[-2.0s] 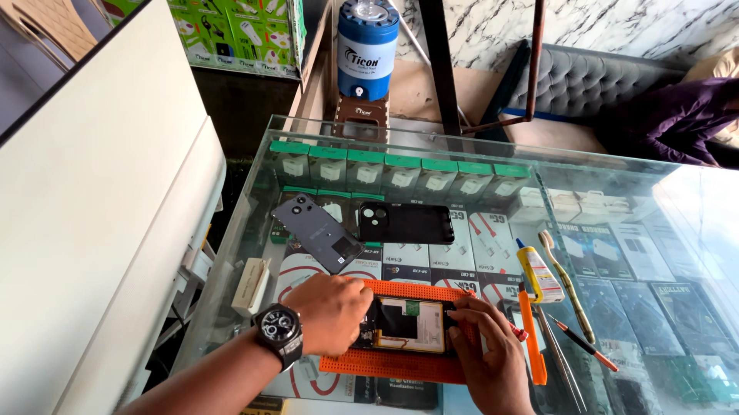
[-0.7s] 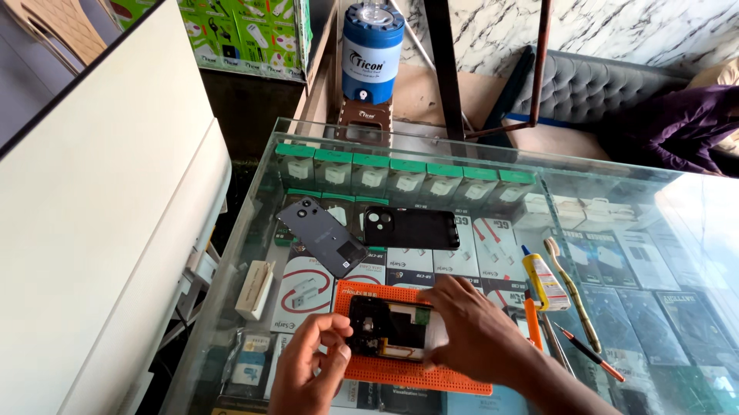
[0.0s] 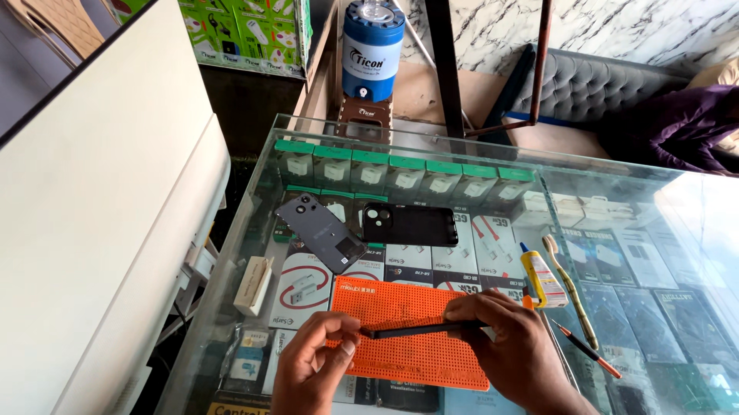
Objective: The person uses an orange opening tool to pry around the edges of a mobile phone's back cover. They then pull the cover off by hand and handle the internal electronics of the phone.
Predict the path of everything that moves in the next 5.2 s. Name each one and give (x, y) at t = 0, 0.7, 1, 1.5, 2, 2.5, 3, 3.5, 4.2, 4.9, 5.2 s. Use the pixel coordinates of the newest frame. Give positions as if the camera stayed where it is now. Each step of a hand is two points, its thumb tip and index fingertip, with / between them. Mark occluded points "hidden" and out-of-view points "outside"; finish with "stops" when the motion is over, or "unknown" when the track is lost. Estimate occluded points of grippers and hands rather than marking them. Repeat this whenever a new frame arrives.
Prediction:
opened black smartphone with exposed battery: (427, 330) (406, 328) (407, 335) (404, 321) (408, 326) (395, 328) (399, 329) (406, 327) (407, 328) (476, 295) (469, 298)
left hand: (350, 342)/(357, 326) (338, 354)/(343, 328) (304, 377)/(308, 352) (305, 390)/(309, 365) (353, 303)/(356, 308) (348, 292)/(355, 318) (345, 289)/(356, 322) (335, 290)/(350, 328) (328, 287)/(357, 319) (320, 308)/(333, 291) (360, 323)/(363, 314)
right hand: (456, 331)/(454, 316) (429, 323)/(433, 313) (438, 321)/(428, 315) (436, 309)/(423, 297) (431, 365)/(422, 336) (401, 319)/(399, 298) (446, 350)/(435, 329) (375, 342)/(374, 319) (438, 348)/(451, 306) (486, 325)/(465, 271) (474, 323)/(458, 275)

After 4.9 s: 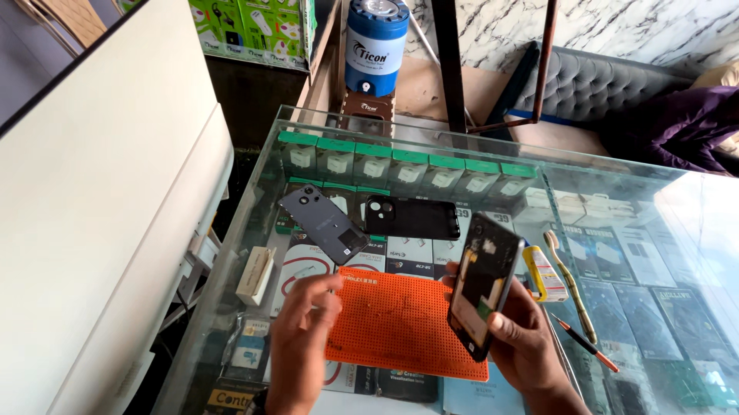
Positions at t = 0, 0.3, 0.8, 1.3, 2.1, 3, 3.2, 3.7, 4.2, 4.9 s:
opened black smartphone with exposed battery: (483, 286) (475, 289) (484, 288) (483, 287) (485, 278) (468, 279) (467, 279) (465, 278) (459, 285) (464, 285)
left hand: (328, 295)/(340, 279) (365, 312)/(368, 303) (371, 315)/(377, 316) (353, 263)/(356, 261) (408, 282)/(405, 269) (419, 304)/(425, 290) (418, 305)/(424, 290) (416, 302)/(421, 288) stops
right hand: (493, 315)/(472, 263) (480, 314)/(464, 267) (491, 309)/(474, 269) (492, 305)/(475, 268) (527, 278)/(466, 258) (513, 280)/(453, 260) (511, 281)/(454, 262) (510, 279)/(455, 260) (508, 288)/(459, 273) (517, 288)/(471, 267)

